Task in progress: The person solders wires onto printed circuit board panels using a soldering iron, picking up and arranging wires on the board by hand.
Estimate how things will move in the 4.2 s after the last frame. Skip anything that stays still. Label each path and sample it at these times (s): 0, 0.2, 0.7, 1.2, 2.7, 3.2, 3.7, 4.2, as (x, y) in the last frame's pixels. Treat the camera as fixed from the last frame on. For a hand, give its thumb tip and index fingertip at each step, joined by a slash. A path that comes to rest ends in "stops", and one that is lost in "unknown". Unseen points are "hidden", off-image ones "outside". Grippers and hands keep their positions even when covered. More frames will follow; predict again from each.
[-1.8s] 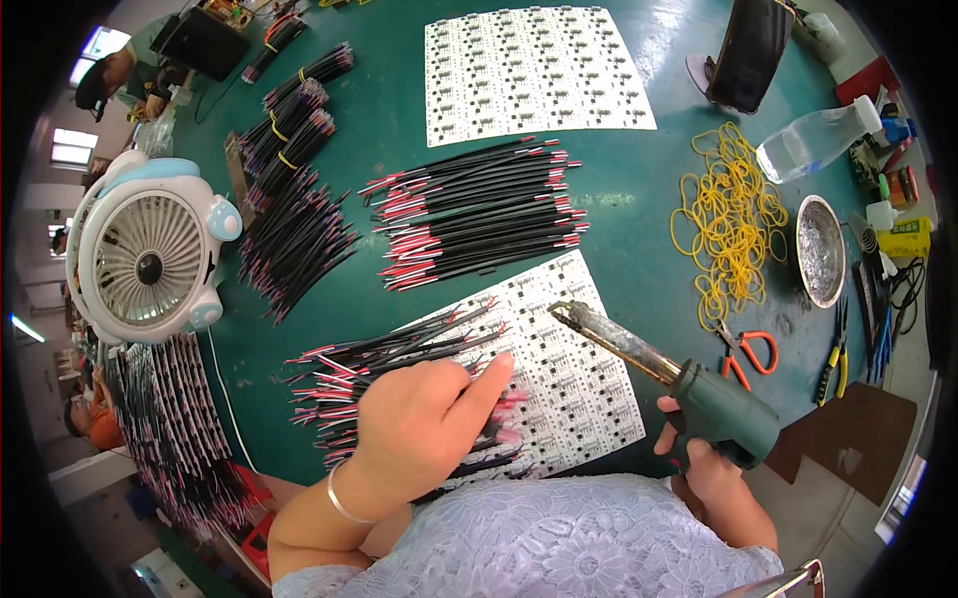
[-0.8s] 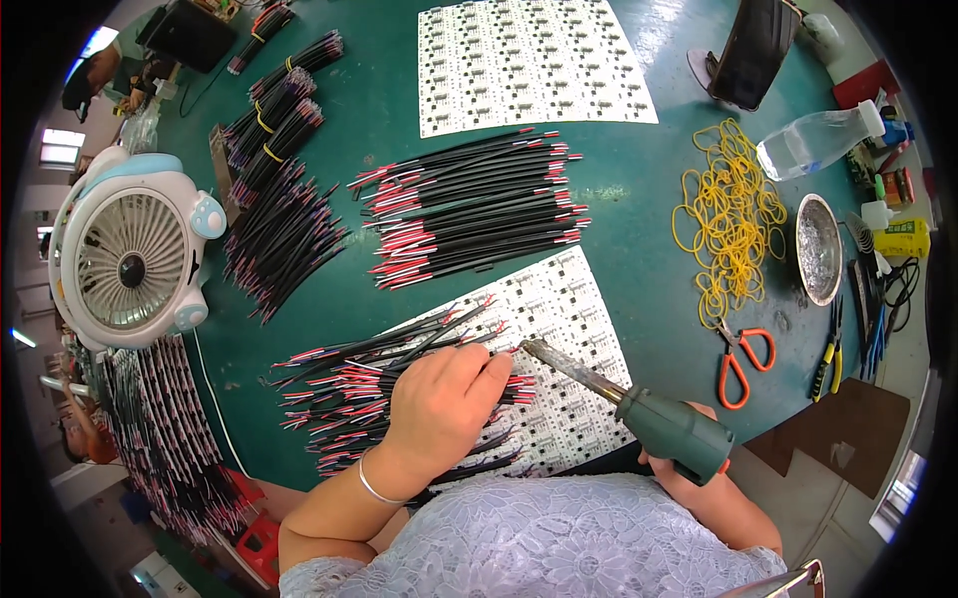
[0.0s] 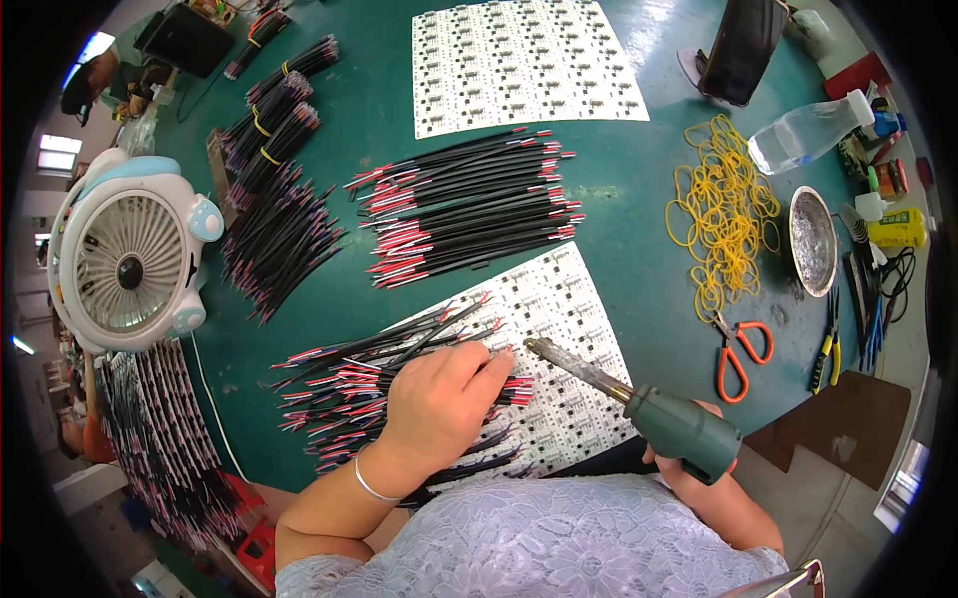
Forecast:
green soldering gun: (650, 410) (645, 409) (663, 412) (651, 413) (680, 412) (664, 430) (666, 431) (645, 429)
handful of black wires with red and white tips: (437, 386) (438, 385) (438, 383) (437, 381) (433, 408) (445, 406) stops
left hand: (483, 382)/(503, 359) (485, 380)/(504, 360) (486, 380)/(505, 360) (481, 381)/(510, 363) (478, 402)/(505, 376) (488, 401)/(512, 383) (494, 406)/(513, 388) (496, 401)/(515, 380)
right hand: (643, 454)/(640, 431) (645, 447)/(645, 422) (650, 455)/(648, 439) (647, 452)/(647, 425) (669, 461)/(668, 415) (653, 472)/(652, 442) (652, 471)/(649, 459) (651, 459)/(645, 441)

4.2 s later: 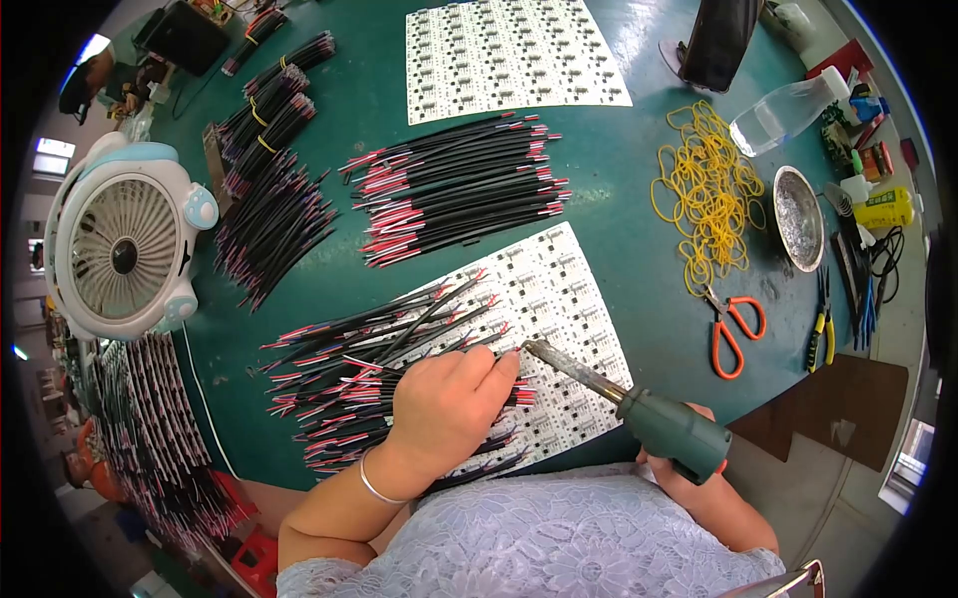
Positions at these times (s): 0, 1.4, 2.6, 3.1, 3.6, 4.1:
green soldering gun: (642, 410) (642, 419) (704, 410) (684, 424) (650, 434) (640, 436)
handful of black wires with red and white tips: (440, 389) (439, 387) (439, 389) (440, 424) (446, 419) (448, 417)
left hand: (489, 383)/(509, 360) (488, 382)/(510, 365) (487, 387)/(514, 369) (495, 413)/(514, 390) (491, 408)/(518, 382) (490, 409)/(519, 382)
right hand: (650, 440)/(643, 422) (645, 454)/(641, 429) (686, 461)/(676, 422) (667, 464)/(661, 438) (646, 473)/(651, 443) (642, 470)/(642, 448)

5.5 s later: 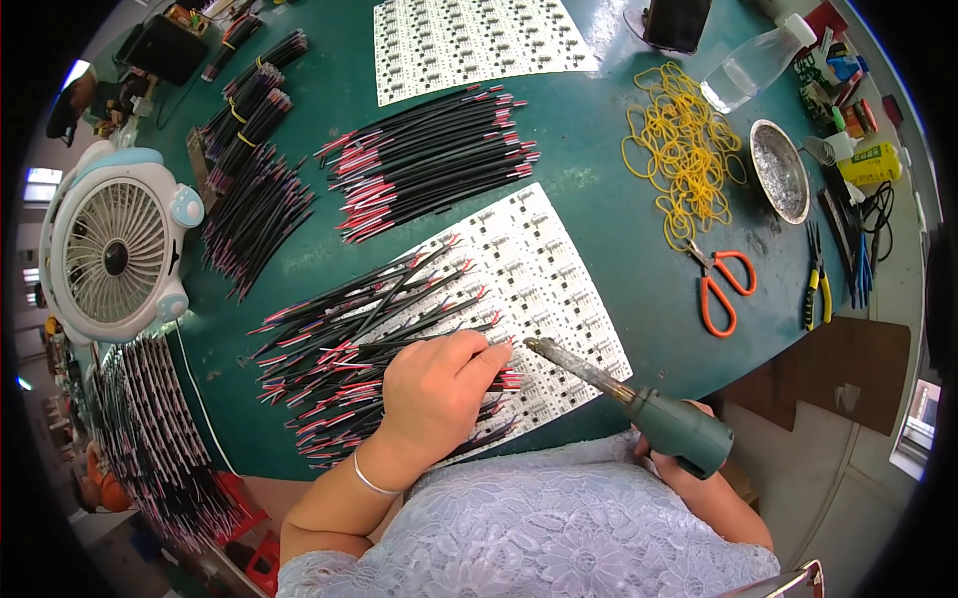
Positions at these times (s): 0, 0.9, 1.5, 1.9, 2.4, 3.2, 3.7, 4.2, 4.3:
green soldering gun: (650, 410) (685, 356) (651, 402) (639, 403) (693, 365) (670, 416) (646, 419) (662, 424) (658, 423)
handful of black wires with red and white tips: (428, 384) (391, 456) (418, 378) (418, 377) (417, 377) (451, 403) stops
left hand: (478, 373)/(504, 350) (444, 441)/(460, 421) (471, 377)/(490, 357) (471, 376)/(489, 356) (476, 376)/(494, 353) (495, 396)/(516, 372) stops
right hand: (640, 443)/(639, 425) (690, 418)/(664, 361) (644, 442)/(641, 414) (633, 449)/(633, 423) (684, 420)/(670, 371) (666, 454)/(656, 428) (642, 452)/(644, 433) (650, 458)/(646, 441) (647, 458)/(644, 441)

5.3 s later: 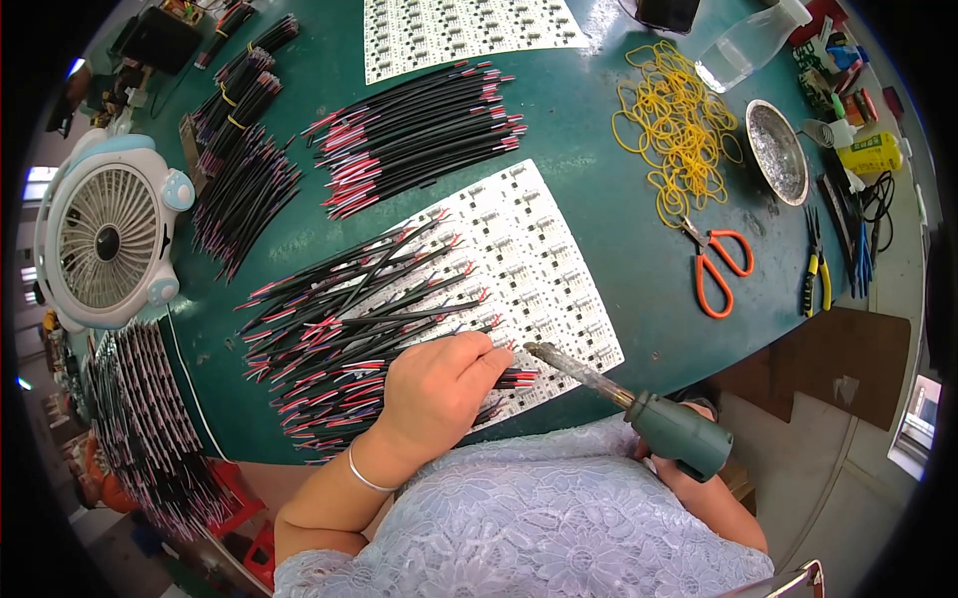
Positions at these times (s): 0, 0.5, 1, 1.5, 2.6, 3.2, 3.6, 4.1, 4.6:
green soldering gun: (648, 414) (677, 389) (659, 329) (659, 406) (645, 406) (659, 411) (644, 416) (661, 415) (667, 424)
left hand: (482, 373)/(505, 358) (489, 375)/(503, 358) (476, 365)/(490, 339) (487, 384)/(494, 366) (495, 381)/(511, 362) stops
right hand: (640, 450)/(635, 433) (675, 438)/(658, 386) (670, 399)/(636, 336) (656, 440)/(649, 421) (641, 438)/(645, 428) (648, 445)/(642, 426) (643, 442)/(640, 429) (647, 447)/(646, 428) (647, 459)/(642, 437)

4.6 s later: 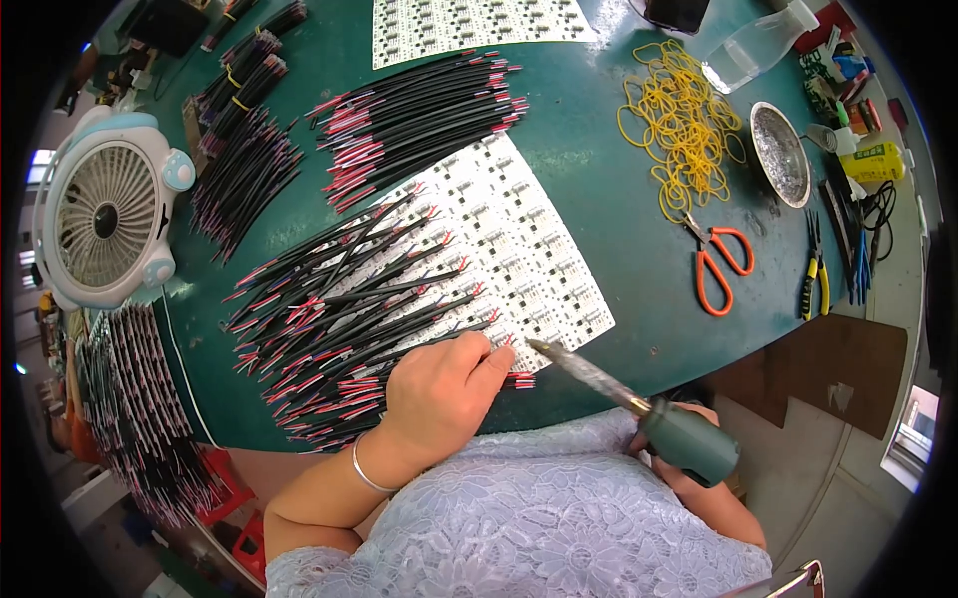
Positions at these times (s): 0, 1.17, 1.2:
left hand: (487, 371)/(505, 356) (503, 389)/(510, 370) (503, 388)/(510, 370)

